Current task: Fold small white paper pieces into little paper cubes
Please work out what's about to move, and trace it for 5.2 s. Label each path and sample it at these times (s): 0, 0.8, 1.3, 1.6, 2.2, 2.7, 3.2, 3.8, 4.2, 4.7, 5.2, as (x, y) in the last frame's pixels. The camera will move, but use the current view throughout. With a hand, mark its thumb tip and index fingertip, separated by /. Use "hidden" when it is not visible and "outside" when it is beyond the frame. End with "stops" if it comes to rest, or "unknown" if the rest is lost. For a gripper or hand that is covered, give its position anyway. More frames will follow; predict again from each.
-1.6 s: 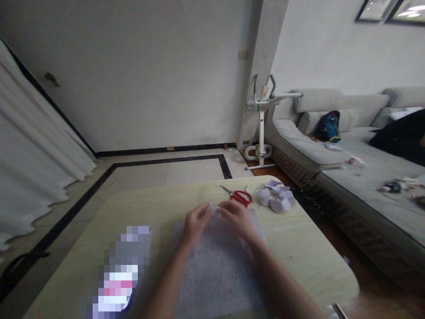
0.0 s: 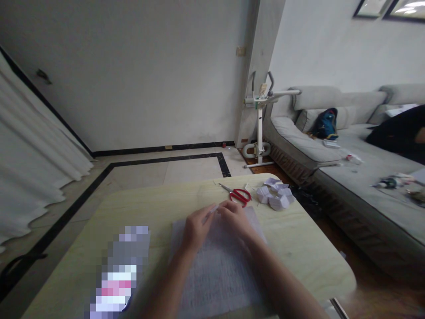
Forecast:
left hand: (215, 213)/(217, 205) (215, 214)/(222, 206) (214, 210)/(217, 209) (216, 210)/(217, 207) (210, 208)/(211, 215) (208, 209)/(208, 218) (208, 211)/(208, 220) (214, 210)/(214, 209) (213, 209)/(214, 213) (213, 210)/(213, 213) (211, 209)/(211, 219)
right hand: (220, 209)/(218, 212) (226, 206)/(226, 212) (218, 207)/(217, 208) (221, 205)/(221, 208) (221, 203)/(218, 205) (217, 211)/(215, 208) (215, 216)/(209, 212) (217, 206)/(217, 212) stops

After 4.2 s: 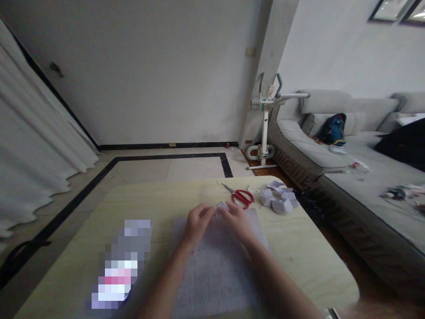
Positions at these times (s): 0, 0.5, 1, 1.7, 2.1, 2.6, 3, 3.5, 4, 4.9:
left hand: (215, 209)/(216, 213) (216, 209)/(216, 212) (214, 209)/(213, 218) (214, 207)/(214, 213) (217, 211)/(216, 220) (219, 213)/(217, 223) (217, 210)/(216, 219) (215, 209)/(213, 219) (213, 208)/(214, 217) (216, 210)/(217, 202)

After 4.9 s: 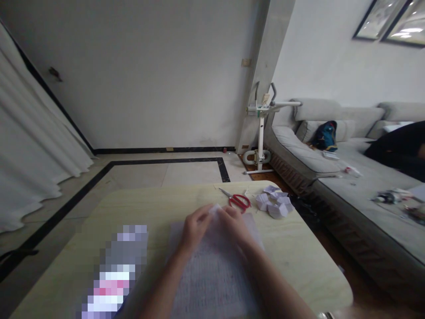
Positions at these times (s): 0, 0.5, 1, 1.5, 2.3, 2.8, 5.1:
right hand: (219, 210)/(219, 219) (216, 215)/(216, 206) (217, 213)/(214, 210) (216, 213)/(215, 207) (219, 211)/(217, 215) (219, 211)/(218, 214) unknown

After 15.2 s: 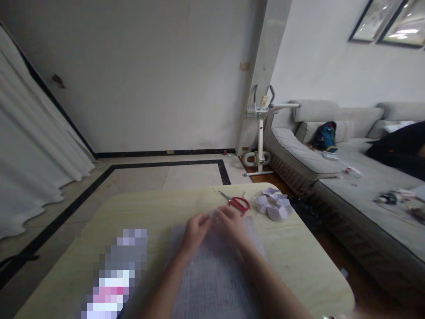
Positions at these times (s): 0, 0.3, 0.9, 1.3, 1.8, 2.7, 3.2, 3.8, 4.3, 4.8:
left hand: (215, 217)/(217, 218) (215, 217)/(215, 221) (212, 216)/(212, 221) (208, 217)/(210, 217) (209, 214)/(211, 215) (210, 216)/(211, 221) (214, 221)/(212, 229) (214, 219)/(214, 225) (209, 214)/(209, 215) (209, 214)/(209, 214)

